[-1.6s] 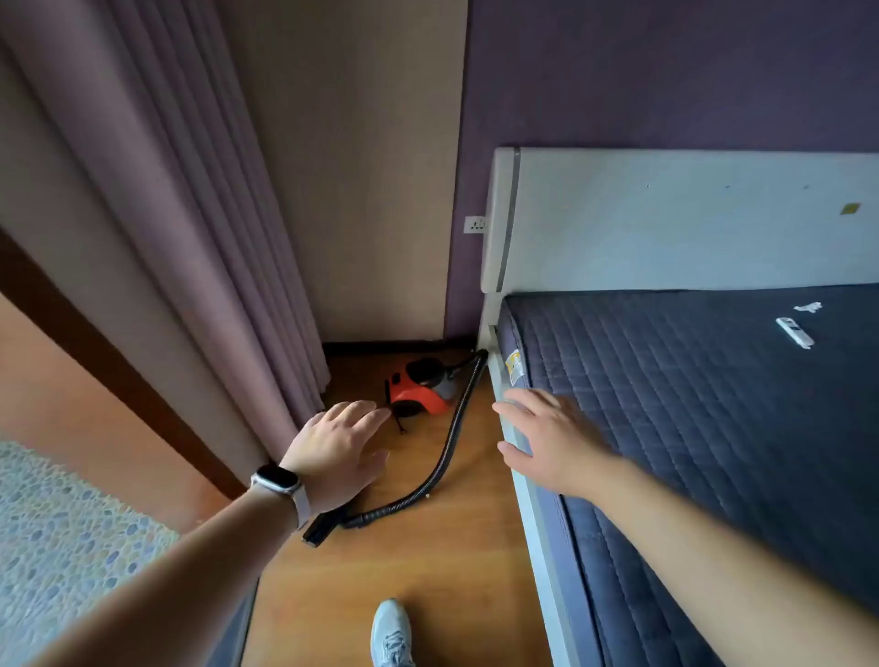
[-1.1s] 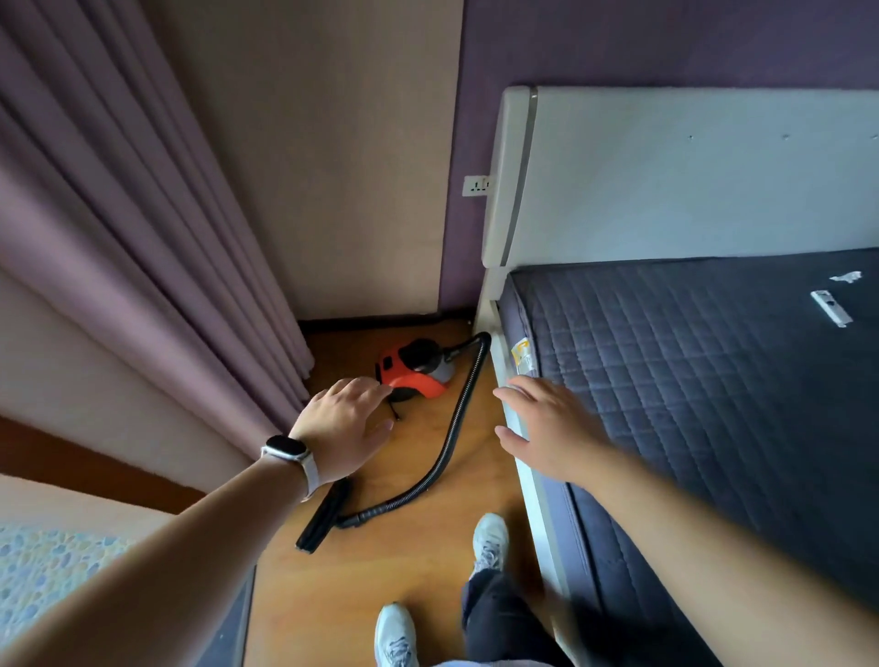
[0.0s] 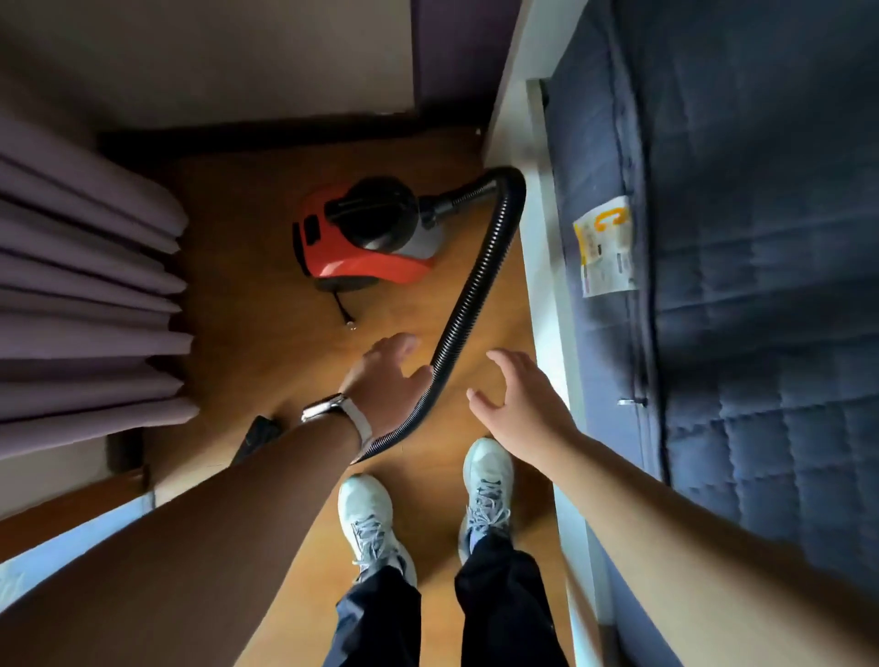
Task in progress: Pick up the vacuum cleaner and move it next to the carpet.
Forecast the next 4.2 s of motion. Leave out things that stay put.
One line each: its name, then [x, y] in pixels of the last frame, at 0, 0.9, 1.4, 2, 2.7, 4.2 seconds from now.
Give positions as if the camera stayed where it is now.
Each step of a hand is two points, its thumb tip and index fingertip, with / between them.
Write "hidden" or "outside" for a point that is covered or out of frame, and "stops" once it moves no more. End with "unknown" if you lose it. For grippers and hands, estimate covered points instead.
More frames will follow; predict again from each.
red and black vacuum cleaner: [367, 237] [367, 237] [367, 237] [367, 237] [364, 226] [333, 289]
black ribbed vacuum hose with nozzle: [467, 309] [476, 300] [490, 305] [455, 246] [467, 238] [519, 228]
left hand: [427, 368]/[419, 344] [476, 324]/[476, 327] [540, 228]/[534, 245] [523, 222]/[526, 183] [391, 197]/[392, 173] [373, 184]/[336, 193]
right hand: [468, 384]/[487, 345] [443, 394]/[461, 362] [469, 359]/[482, 374] [482, 288]/[491, 291] [434, 217]/[448, 220] [460, 163]/[470, 168]

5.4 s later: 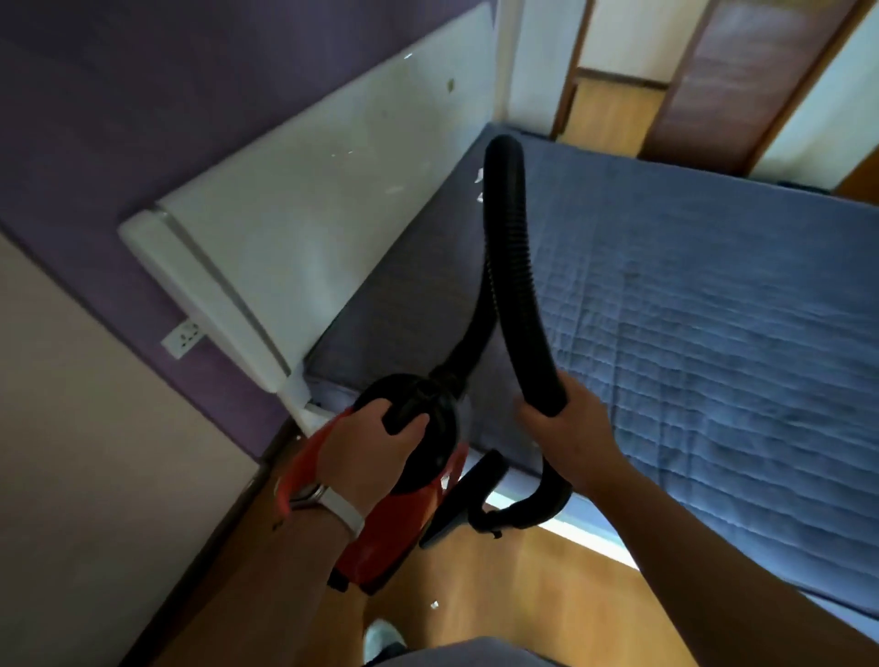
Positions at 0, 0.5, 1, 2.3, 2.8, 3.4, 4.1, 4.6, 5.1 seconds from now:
red and black vacuum cleaner: [387, 470] [834, 560] outside outside outside outside outside outside outside
black ribbed vacuum hose with nozzle: [518, 309] outside outside hidden hidden hidden outside outside outside
left hand: [423, 411]/[395, 436] outside/[831, 511] outside unknown
right hand: [515, 401]/[530, 395] outside outside unknown

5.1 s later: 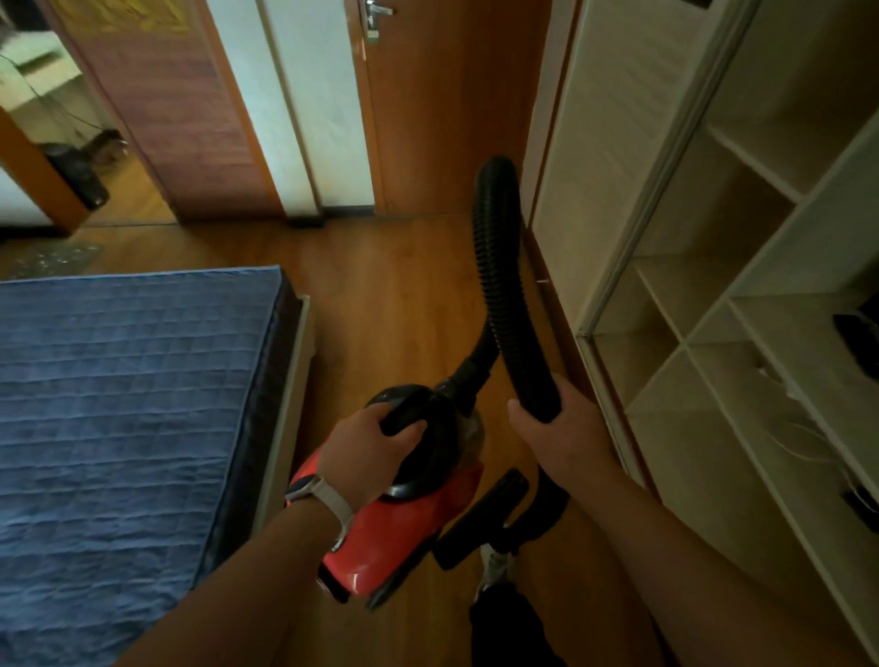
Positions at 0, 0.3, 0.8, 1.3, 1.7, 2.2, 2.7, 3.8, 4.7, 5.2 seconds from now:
red and black vacuum cleaner: [398, 484] [427, 359] [402, 247] [340, 171] [330, 140] [317, 101] [263, 102] [130, 76] outside outside
black ribbed vacuum hose with nozzle: [511, 323] [490, 230] [436, 149] [382, 93] [352, 77] [318, 52] [262, 54] [102, 46] outside outside
black power plug with cord: [370, 618] [392, 477] hidden hidden hidden hidden hidden hidden hidden hidden
left hand: [421, 422]/[410, 431] [428, 317]/[420, 325] [401, 219]/[395, 228] [349, 155]/[343, 164] [332, 128]/[329, 134] [311, 99]/[309, 103] [260, 99]/[259, 105] [121, 86]/[120, 91] outside outside
right hand: [508, 404]/[522, 410] [493, 292]/[507, 289] [447, 196]/[456, 190] [387, 129]/[395, 131] [362, 107]/[369, 108] [335, 78]/[338, 73] [279, 73]/[280, 68] [133, 61]/[133, 60] [12, 64]/[7, 61] outside

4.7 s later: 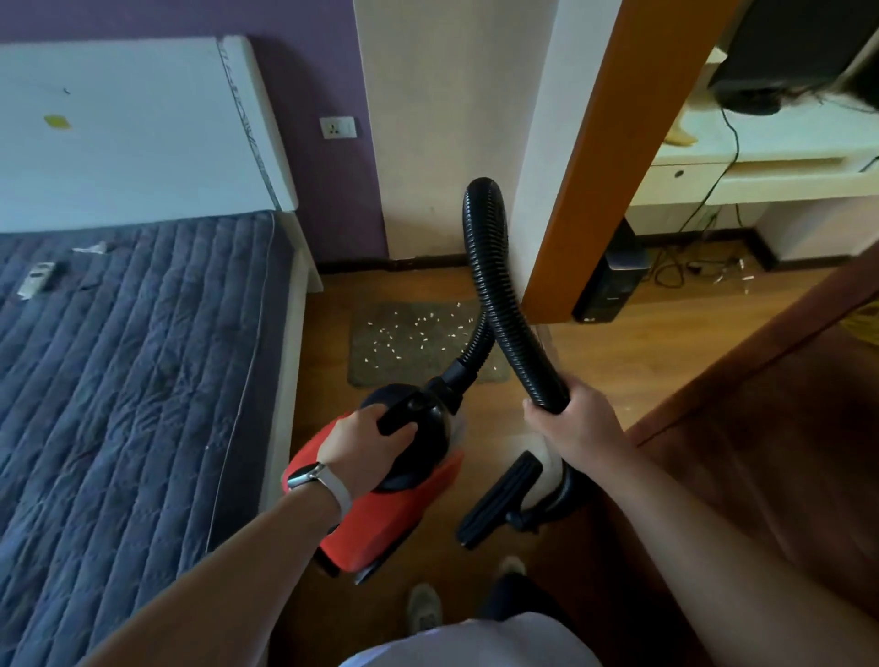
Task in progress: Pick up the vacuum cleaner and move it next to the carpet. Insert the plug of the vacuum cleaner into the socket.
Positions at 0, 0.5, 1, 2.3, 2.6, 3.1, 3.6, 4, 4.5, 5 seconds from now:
red and black vacuum cleaner: [382, 474] [402, 325] [379, 327] [357, 412] [354, 411] [350, 399] [349, 401] [359, 387] stops
black ribbed vacuum hose with nozzle: [505, 323] [460, 250] [439, 274] [356, 359] [347, 362] [347, 361] [352, 360] [355, 360] [381, 369] [409, 383]
left hand: [412, 420]/[395, 435] [407, 315]/[396, 327] [387, 334]/[382, 326] [353, 400]/[352, 408] [345, 400]/[343, 410] [341, 386]/[340, 396] [344, 389]/[342, 399] [373, 371]/[365, 357] [380, 372]/[367, 362] [402, 389]/[398, 378]
right hand: [521, 400]/[529, 382] [491, 290]/[495, 283] [482, 297]/[485, 290] [368, 376]/[372, 370] [361, 379]/[362, 371] [364, 377]/[364, 372] [370, 377]/[371, 371] [371, 379]/[370, 371] [433, 389]/[435, 384] [463, 386]/[463, 384]

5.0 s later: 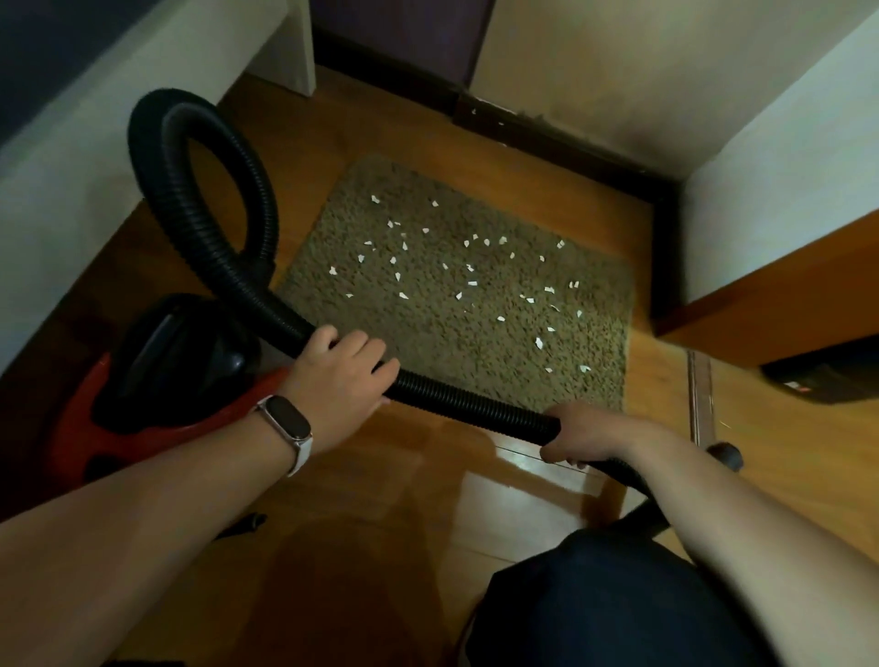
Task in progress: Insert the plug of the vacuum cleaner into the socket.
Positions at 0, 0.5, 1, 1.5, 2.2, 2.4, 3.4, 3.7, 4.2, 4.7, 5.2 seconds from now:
red and black vacuum cleaner: [172, 399] [172, 399] [172, 399] [172, 399] [172, 399] [172, 399] [172, 399] [172, 399] [172, 399] [172, 399] outside
black ribbed vacuum hose with nozzle: [405, 385] [398, 333] [371, 302] [393, 258] [487, 223] [493, 194] [485, 248] [469, 223] [486, 285] [451, 257] [452, 271]
left hand: [380, 398]/[380, 363] [417, 358]/[415, 323] [336, 298]/[327, 257] [322, 233]/[327, 172] [436, 250]/[449, 176] [282, 286]/[253, 234] [194, 351]/[185, 331] [199, 364]/[196, 343] [209, 369]/[202, 359] [223, 340]/[221, 309] [55, 511]/[20, 426]
right hand: [545, 457]/[543, 445] [467, 397]/[464, 368] [436, 360]/[430, 324] [449, 340]/[452, 310] [527, 270]/[547, 258] [525, 257]/[544, 245] [496, 298]/[513, 274] [463, 253]/[484, 218] [505, 319]/[507, 304] [453, 285]/[458, 245] [131, 423]/[112, 379]

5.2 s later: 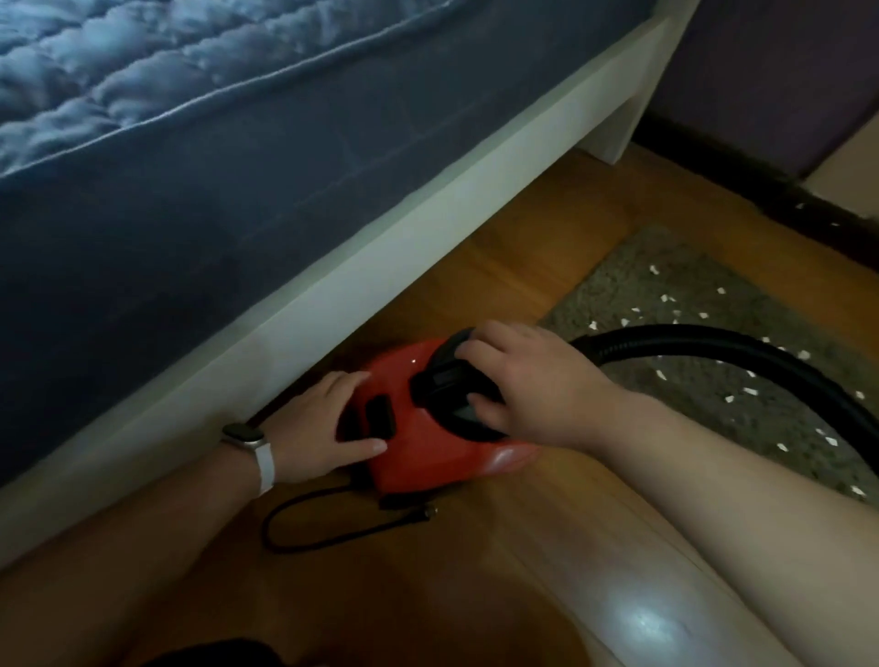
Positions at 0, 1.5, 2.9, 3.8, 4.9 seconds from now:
red and black vacuum cleaner: [442, 413] [462, 439] [468, 465] [474, 455] [461, 457]
black power plug with cord: [420, 514] [320, 470] [377, 439] [368, 458] [351, 454]
left hand: [389, 446]/[373, 367] [331, 486]/[331, 498] [387, 442]/[398, 438] [355, 448]/[343, 471] [337, 453]/[334, 434]
right hand: [474, 403]/[466, 360] [476, 419]/[521, 402] [502, 449]/[544, 438] [507, 440]/[552, 429] [473, 444]/[512, 421]

